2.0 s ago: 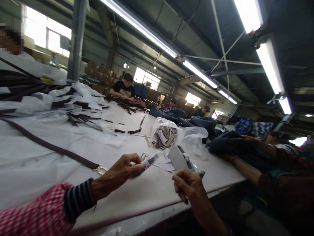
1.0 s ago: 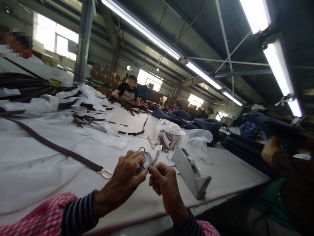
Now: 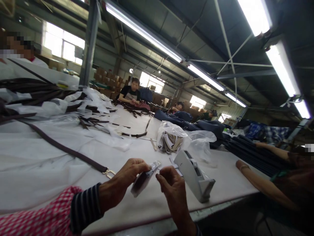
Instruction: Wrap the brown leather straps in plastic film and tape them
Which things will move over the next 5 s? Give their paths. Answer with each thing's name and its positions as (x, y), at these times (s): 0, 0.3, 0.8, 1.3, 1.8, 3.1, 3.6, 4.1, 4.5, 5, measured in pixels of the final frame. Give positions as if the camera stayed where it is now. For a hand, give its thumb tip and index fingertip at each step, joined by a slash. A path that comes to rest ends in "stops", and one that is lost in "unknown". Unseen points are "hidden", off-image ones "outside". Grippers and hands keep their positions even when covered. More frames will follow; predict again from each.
coiled brown strap wrapped in plastic: (145, 178) (141, 195) (78, 168) hidden hidden hidden hidden hidden hidden hidden
long translucent plastic sleeve: hidden hidden hidden (119, 142) (125, 136) (129, 198) (155, 201) (164, 199) (162, 195) (162, 215)
left hand: (151, 166)/(144, 175) (152, 179)/(148, 182) (144, 165)/(141, 177) (144, 168)/(138, 173) (134, 142)/(132, 138) (139, 167)/(139, 168) (160, 186)/(163, 183) (163, 221)/(161, 219) (163, 232)/outside (167, 201)/(157, 198)
right hand: (157, 174)/(160, 178) (158, 182)/(149, 174) (120, 157)/(118, 164) (133, 164)/(130, 172) (147, 173)/(146, 177) unknown

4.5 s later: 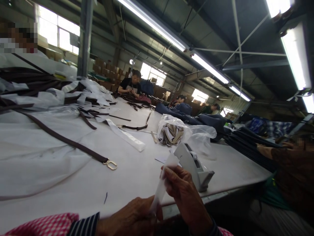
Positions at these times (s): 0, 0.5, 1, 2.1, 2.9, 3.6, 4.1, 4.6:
long translucent plastic sleeve: (161, 187) (161, 209) (151, 200) hidden hidden (154, 223) outside outside
brown leather strap with gold clasp and buckle: (143, 127) (143, 127) (143, 127) (143, 126) (154, 123) (167, 131) (184, 119) (208, 126)
left hand: (162, 219)/(159, 228) (167, 191)/(157, 188) (160, 186)/(157, 188) unknown
right hand: (165, 169)/(163, 173) (156, 173)/(160, 183) (155, 167)/(166, 176) (144, 126)/(144, 127) (160, 119)/(157, 114) (169, 124)/(168, 125) (187, 112)/(185, 111) (211, 119)/(212, 118)

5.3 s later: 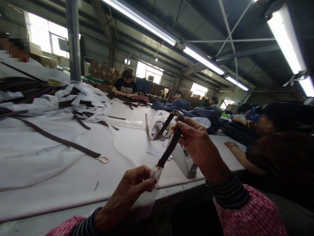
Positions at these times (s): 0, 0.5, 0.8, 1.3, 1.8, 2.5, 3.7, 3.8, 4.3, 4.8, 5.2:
long translucent plastic sleeve: (147, 197) (148, 199) (139, 200) (130, 195) (131, 195) (147, 196) (132, 214) (135, 210) (132, 205) (129, 206) (129, 208)
brown leather strap with gold clasp and buckle: (176, 123) (177, 122) (182, 119) (169, 126) (173, 125) (186, 131) (177, 146) (179, 147) (181, 147) (176, 146) (176, 142)
left hand: (158, 179)/(155, 182) (163, 166)/(163, 179) (159, 161)/(162, 177) (164, 179)/(151, 178) (172, 172)/(158, 175) (191, 173)/(179, 173) (168, 201)/(164, 184) (153, 207)/(160, 178) (152, 200)/(144, 211) (154, 208)/(141, 214) (155, 205)/(140, 215)
right hand: (178, 122)/(177, 121) (178, 126)/(175, 123) (182, 128)/(182, 124) (167, 135)/(167, 131) (167, 143)/(168, 138) (181, 158)/(180, 148) (178, 145)/(172, 142) (181, 149)/(174, 144) (182, 150)/(176, 143) (175, 148)/(170, 143) (175, 141)/(173, 137)

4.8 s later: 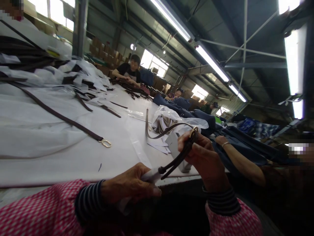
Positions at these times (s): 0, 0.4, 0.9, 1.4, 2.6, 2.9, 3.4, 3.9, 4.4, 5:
long translucent plastic sleeve: (137, 189) (137, 190) (141, 192) (141, 189) (141, 192) (141, 195) (142, 199) (146, 193) (148, 189) (148, 191)
brown leather strap with gold clasp and buckle: (189, 142) (188, 139) (186, 139) (188, 137) (197, 147) (200, 149) (199, 150) (201, 149) (202, 151) (202, 152)
left hand: (162, 193)/(148, 197) (162, 190)/(146, 197) (164, 188)/(152, 197) (165, 180)/(153, 189) (168, 180)/(159, 190) (162, 174)/(157, 199) (162, 178)/(159, 209) (172, 185)/(163, 184) (169, 183)/(163, 178) (165, 173)/(165, 177)
right hand: (192, 144)/(185, 138) (191, 137)/(186, 133) (190, 139)/(184, 135) (190, 138)/(184, 134) (201, 153)/(193, 147) (206, 155)/(197, 149) (205, 154)/(195, 149) (207, 153)/(198, 148) (209, 154)/(199, 151) (209, 155)/(200, 153)

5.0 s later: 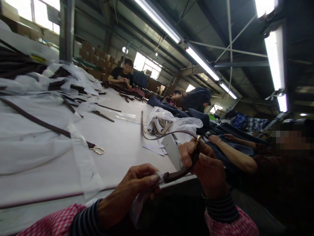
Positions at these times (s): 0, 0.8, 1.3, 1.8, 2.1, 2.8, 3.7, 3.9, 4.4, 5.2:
long translucent plastic sleeve: (142, 197) (152, 191) (144, 201) (140, 203) (143, 209) (142, 197) (163, 201) (155, 197) (160, 176) (154, 189)
brown leather strap with gold clasp and buckle: (195, 152) (185, 144) (187, 143) (188, 149) (185, 150) (176, 152) (202, 144) (198, 142) (186, 136) (186, 138)
left hand: (160, 177)/(160, 181) (169, 201)/(159, 197) (167, 204)/(153, 201) (158, 205)/(154, 205) (162, 207)/(157, 210) (178, 175)/(167, 187) (185, 187)/(186, 196) (185, 206)/(180, 188) (186, 172)/(172, 174) (190, 169)/(172, 175)
right hand: (201, 154)/(192, 153) (189, 138)/(187, 136) (190, 143)/(186, 138) (194, 151)/(186, 146) (191, 155)/(182, 150) (179, 156)/(166, 154) (216, 128)/(197, 133) (209, 129)/(193, 135) (195, 121)/(182, 128) (188, 131)/(175, 141)

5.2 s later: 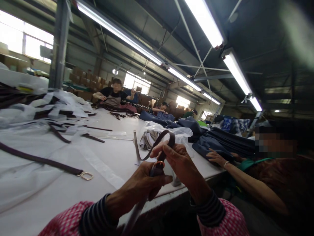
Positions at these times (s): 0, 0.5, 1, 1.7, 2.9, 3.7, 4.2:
long translucent plastic sleeve: (140, 205) (140, 211) (149, 208) (140, 200) (135, 206) (136, 202) (134, 206)
brown leather strap with gold clasp and buckle: (165, 149) (167, 158) (171, 150) (165, 149) (153, 157) (153, 158) (150, 161)
left hand: (173, 178)/(157, 188) (175, 177)/(171, 179) (167, 175)/(157, 192) (161, 154)/(163, 167) (152, 153)/(158, 160) (152, 154)/(151, 168) (150, 155)/(151, 166)
right hand: (164, 143)/(155, 154) (169, 145)/(158, 152) (175, 138)/(166, 144) (163, 143)/(156, 150) (154, 168)/(152, 173) (154, 169)/(154, 175) (152, 169)/(148, 172)

